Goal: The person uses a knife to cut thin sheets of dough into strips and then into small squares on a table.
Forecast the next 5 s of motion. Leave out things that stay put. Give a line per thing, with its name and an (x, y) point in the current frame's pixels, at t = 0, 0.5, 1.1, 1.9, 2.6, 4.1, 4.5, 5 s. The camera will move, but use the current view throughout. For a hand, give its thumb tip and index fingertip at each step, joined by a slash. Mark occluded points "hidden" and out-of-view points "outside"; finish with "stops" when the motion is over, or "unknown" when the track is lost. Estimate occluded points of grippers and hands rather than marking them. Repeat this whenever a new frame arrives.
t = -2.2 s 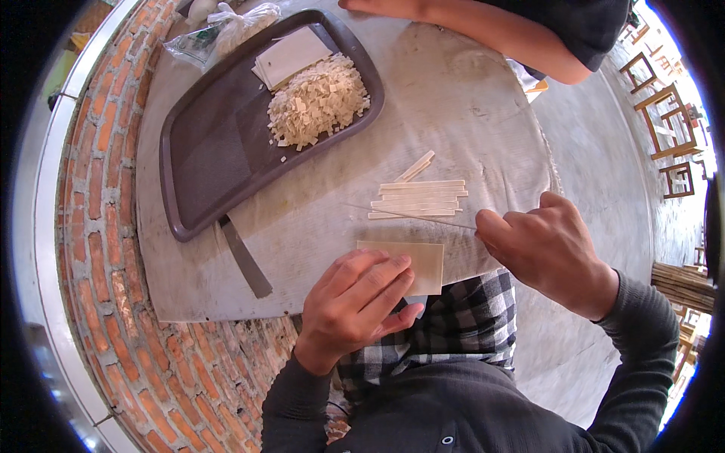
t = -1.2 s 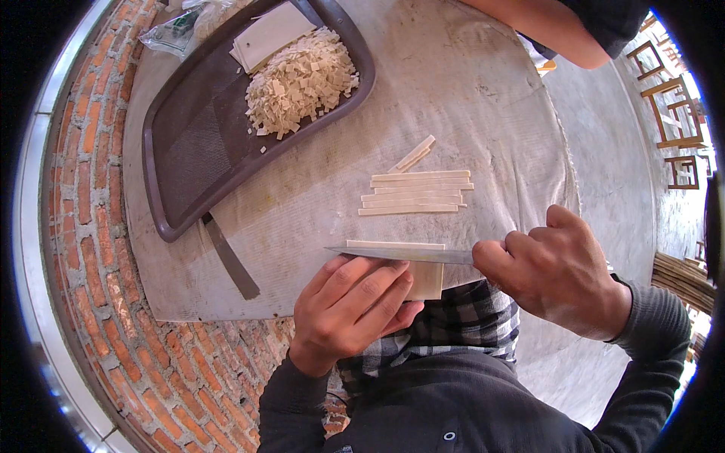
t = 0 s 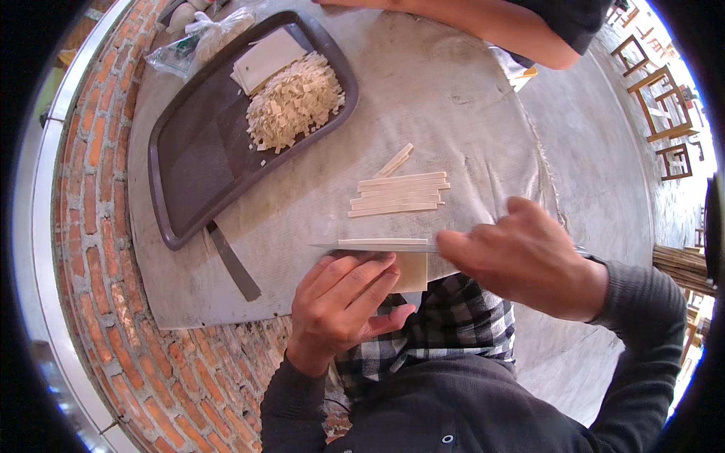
pointed kitchen knife: (387, 247) (367, 242) (399, 235) (406, 247) (404, 255) (401, 255) (376, 251) (356, 250)
left hand: (405, 300)/(389, 272) (407, 297)/(390, 266) (397, 291)/(389, 270) (399, 293)/(391, 277) (412, 307)/(395, 281) (415, 315)/(393, 281) (415, 312)/(393, 278) (408, 307)/(393, 272)
right hand: (468, 260)/(471, 250) (450, 251)/(449, 241) (475, 237)/(480, 231) (485, 247)/(495, 246) (477, 248)/(492, 250) (479, 253)/(483, 247) (463, 248)/(459, 241) (441, 245)/(440, 234)

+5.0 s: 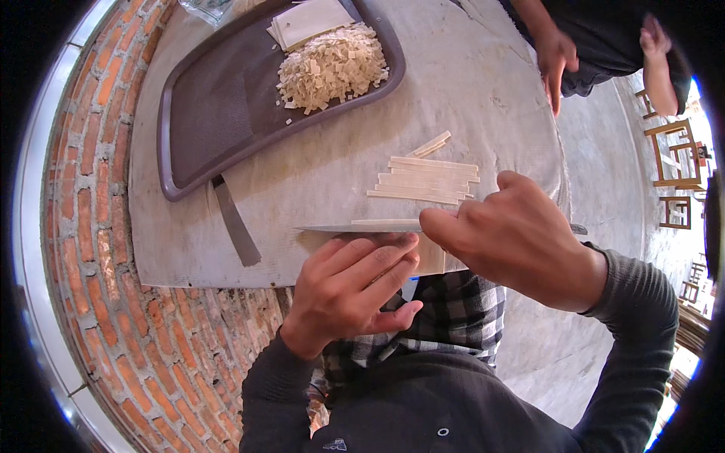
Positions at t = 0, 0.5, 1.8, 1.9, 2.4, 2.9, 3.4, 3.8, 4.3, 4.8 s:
pointed kitchen knife: (374, 229) (407, 229) (417, 239) (417, 239) (411, 243) (412, 238) (408, 235) (421, 217) (415, 222) (419, 230)
thin rectangular dough sheet: (421, 254) (424, 252) (418, 255) (418, 255) (419, 256) (417, 255) (417, 255) (405, 248) stops
left hand: (415, 296)/(407, 258) (416, 298)/(407, 258) (414, 302)/(403, 265) (416, 304)/(403, 265) (416, 304)/(406, 264) (418, 305)/(401, 262) (412, 301)/(401, 261) (408, 294)/(396, 270) (407, 282)/(398, 270) (404, 276)/(403, 266)
right hand: (459, 239)/(463, 228) (482, 240)/(490, 232) (487, 250)/(499, 250) (487, 249)/(499, 250) (489, 250)/(495, 250) (491, 248)/(497, 241) (486, 247)/(490, 240) (493, 236)/(497, 228) (490, 238)/(498, 235) (490, 242)/(499, 238)

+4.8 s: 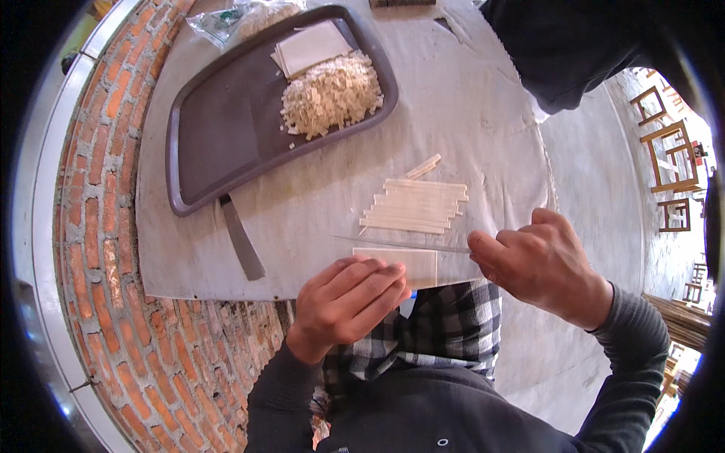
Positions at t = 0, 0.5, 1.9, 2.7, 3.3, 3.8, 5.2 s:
pointed kitchen knife: (415, 247) (406, 258) (409, 261) (393, 261) (413, 254) (419, 253) (416, 244)
thin rectangular dough sheet: (404, 264) (414, 273) (417, 274) (414, 277) (410, 271) stops
left hand: (401, 290)/(400, 280) (409, 299)/(401, 274) (408, 301)/(401, 275) (403, 305)/(395, 279) (399, 299)/(394, 274) (402, 294)/(396, 272) (397, 287)/(393, 281)
right hand: (482, 257)/(491, 253) (476, 272)/(478, 265) (479, 271)/(480, 266) (471, 275)/(478, 266) (484, 264)/(490, 258) (483, 266)/(495, 262) (483, 255)/(491, 248)

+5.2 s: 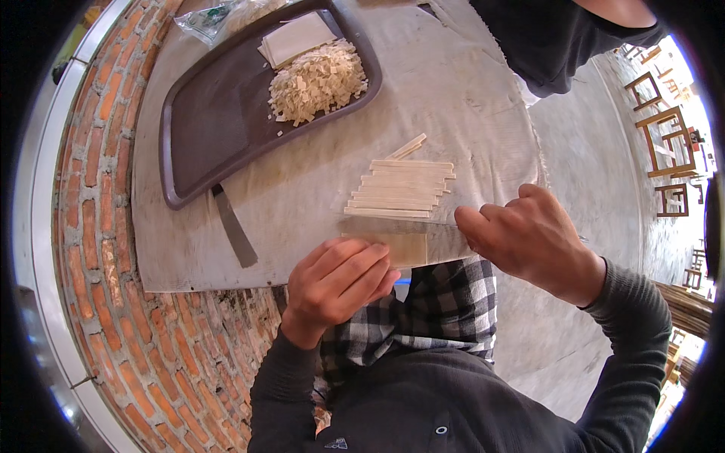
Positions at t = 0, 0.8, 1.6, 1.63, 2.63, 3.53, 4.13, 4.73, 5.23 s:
pointed kitchen knife: (406, 224) (405, 247) (388, 245) (378, 244) (411, 226) (403, 248) (399, 251) (403, 245) (386, 242)
left hand: (389, 268)/(384, 262) (399, 285)/(391, 265) (398, 287)/(387, 262) (397, 288)/(386, 263) (396, 285)/(397, 265) (404, 294)/(399, 265) (402, 295)/(400, 267) (404, 293)/(401, 264) (399, 288)/(398, 261)
right hand: (474, 234)/(481, 226) (474, 254)/(484, 251) (463, 254)/(468, 245) (456, 254)/(460, 244) (478, 235)/(484, 228) (476, 252)/(475, 249) (475, 256)/(474, 252) (475, 253)/(473, 244) (461, 246)/(458, 238)

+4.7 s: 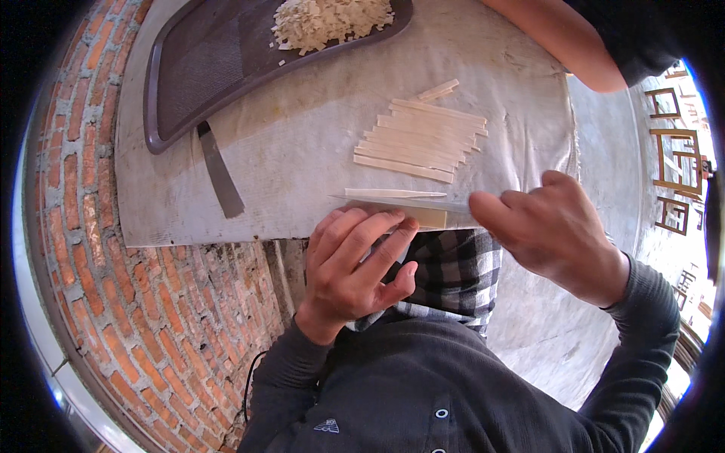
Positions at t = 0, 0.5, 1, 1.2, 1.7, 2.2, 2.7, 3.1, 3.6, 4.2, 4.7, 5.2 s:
pointed kitchen knife: (413, 204) (395, 198) (419, 183) (412, 196) (406, 174) (429, 177) (502, 117) (540, 94) (541, 91) (532, 98) (506, 105) (514, 114)
thin rectangular dough sheet: (412, 215) (413, 212) (393, 207) (395, 208) (396, 208) (395, 198) (395, 206) stops
bunch of dough strips: (421, 138) (421, 138) (421, 138) (421, 138) (421, 138) (421, 138) (421, 138) (434, 118) (462, 101) (441, 105) (446, 102) (436, 103)
left hand: (410, 258)/(410, 225) (404, 252)/(406, 221) (404, 267)/(403, 238) (390, 255)/(385, 225) (389, 255)/(386, 225) (412, 252)/(412, 217) (356, 193)/(352, 136) (428, 154)/(413, 76) (463, 121)/(448, 91) (424, 144)/(415, 95) (417, 129)/(426, 90) (392, 151)/(380, 83)
right hand: (493, 223)/(494, 213) (477, 213)/(478, 203) (494, 209)/(498, 195) (486, 211)/(490, 201) (490, 198)/(491, 187) (496, 201)/(505, 195) (547, 163)/(557, 166) (560, 138)/(560, 155) (559, 137)/(555, 152) (554, 153)/(559, 149) (535, 161)/(542, 157) (539, 168)/(546, 165)

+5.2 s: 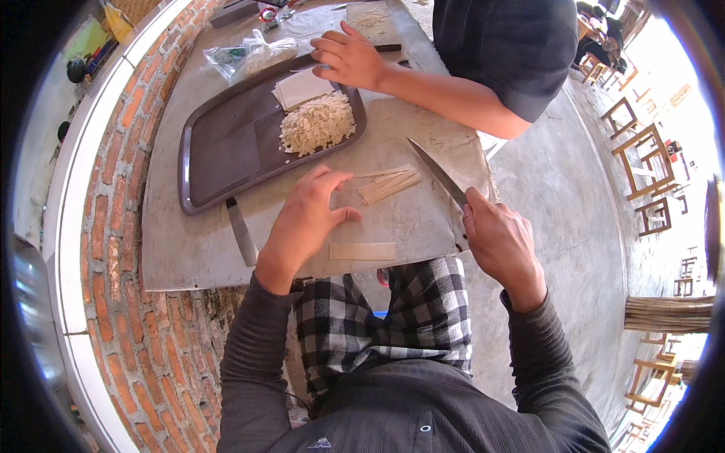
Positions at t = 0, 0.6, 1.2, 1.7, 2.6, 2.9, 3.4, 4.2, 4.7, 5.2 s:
pointed kitchen knife: (444, 179) (443, 179) (442, 179) (442, 215) (423, 214) (380, 245) (371, 251) (365, 257) (336, 237) (355, 242)
thin rectangular dough sheet: (362, 251) (362, 251) (362, 251) (366, 252) (359, 242) (360, 245) (358, 247) (356, 250) (342, 237) (357, 239)
left hand: (362, 220)/(352, 174) (374, 205)/(362, 181) (382, 191)/(369, 176) (365, 268)/(358, 239) (365, 274)/(371, 253) (374, 279)/(376, 253) (374, 287)/(370, 259) (373, 295)/(365, 262) (363, 291)/(357, 265) (366, 287)/(367, 254)
right hand: (469, 212)/(476, 209) (467, 208)/(473, 208) (466, 205)/(471, 204) (468, 262)/(464, 243) (462, 244)/(456, 234) (434, 264)/(425, 252) (428, 272)/(429, 267) (429, 283)/(434, 277) (380, 275)/(391, 262) (405, 277)/(411, 267)

